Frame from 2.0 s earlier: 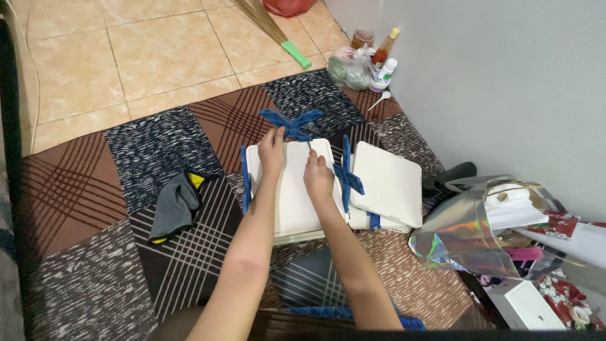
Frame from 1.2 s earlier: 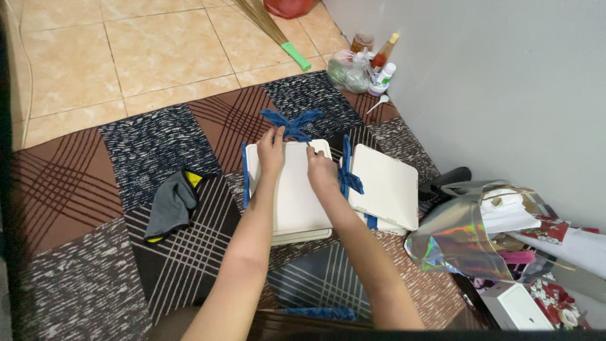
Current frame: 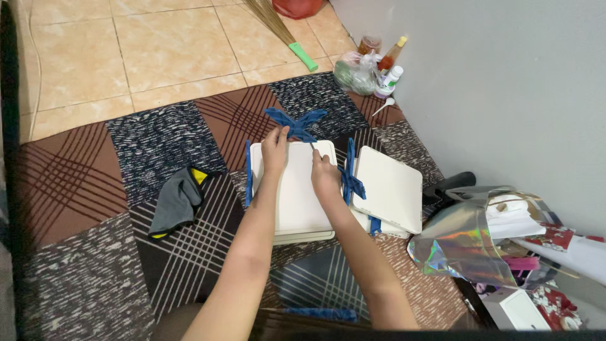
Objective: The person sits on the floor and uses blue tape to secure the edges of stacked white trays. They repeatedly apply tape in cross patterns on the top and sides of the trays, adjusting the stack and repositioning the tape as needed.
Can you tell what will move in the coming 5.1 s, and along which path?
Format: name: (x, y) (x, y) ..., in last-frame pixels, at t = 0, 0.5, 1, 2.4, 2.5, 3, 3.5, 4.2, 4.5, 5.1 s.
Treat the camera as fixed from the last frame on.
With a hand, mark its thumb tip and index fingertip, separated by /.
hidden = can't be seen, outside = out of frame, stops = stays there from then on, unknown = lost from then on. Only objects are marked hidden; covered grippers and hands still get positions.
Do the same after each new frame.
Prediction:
small black-handled screwdriver: (314, 150) (313, 147) (316, 148) (317, 136) (316, 133) (316, 148) (315, 149) (316, 149) (316, 148) (319, 157)
left hand: (287, 127)/(285, 130) (286, 127)/(285, 135) (288, 129)/(286, 134) (292, 128)/(286, 138) (293, 129)/(287, 136) (292, 129)/(287, 136) (291, 129)/(285, 136) (292, 131)/(287, 138) (289, 132)/(286, 137) (300, 150)/(284, 138)
right hand: (318, 163)/(318, 152) (312, 159)/(314, 147) (312, 154)/(316, 152) (320, 147)/(320, 142) (322, 141)/(321, 139) (314, 155)/(318, 151) (313, 155)/(318, 152) (313, 155)/(317, 147) (313, 155)/(315, 147) (317, 164)/(322, 154)

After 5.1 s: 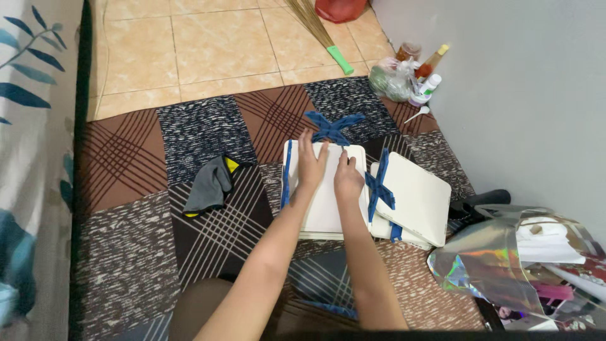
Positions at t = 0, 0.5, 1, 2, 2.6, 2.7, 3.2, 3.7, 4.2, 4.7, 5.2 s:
small black-handled screwdriver: (345, 154) (350, 168) (346, 195) (345, 188) (344, 187) (344, 187) (345, 187) (344, 187) (339, 179) (316, 152) (313, 150)
left hand: (327, 145)/(312, 133) (317, 200)/(309, 177) (286, 223)/(282, 222) (288, 191)/(281, 174) stops
right hand: (342, 161)/(347, 152) (347, 180)/(352, 163) (344, 205)/(347, 184) (344, 204)/(348, 187) (344, 204)/(348, 186) (344, 204)/(348, 186) (343, 204)/(348, 186) (343, 203)/(348, 186) (339, 194)/(342, 181) (317, 162)/(320, 154) (315, 158)/(318, 152)

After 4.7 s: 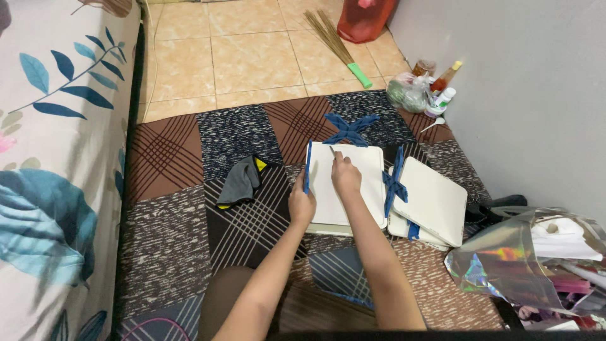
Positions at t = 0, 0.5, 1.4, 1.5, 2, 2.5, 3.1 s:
small black-handled screwdriver: (334, 152) (331, 151) (326, 147) (327, 145) (326, 143) (329, 143) (331, 150)
right hand: (335, 162)/(338, 154) (333, 158)/(335, 153) (329, 154)/(328, 147) (328, 152)/(327, 148) (328, 149)/(327, 143) (331, 146)/(327, 143) (331, 157)/(331, 142)

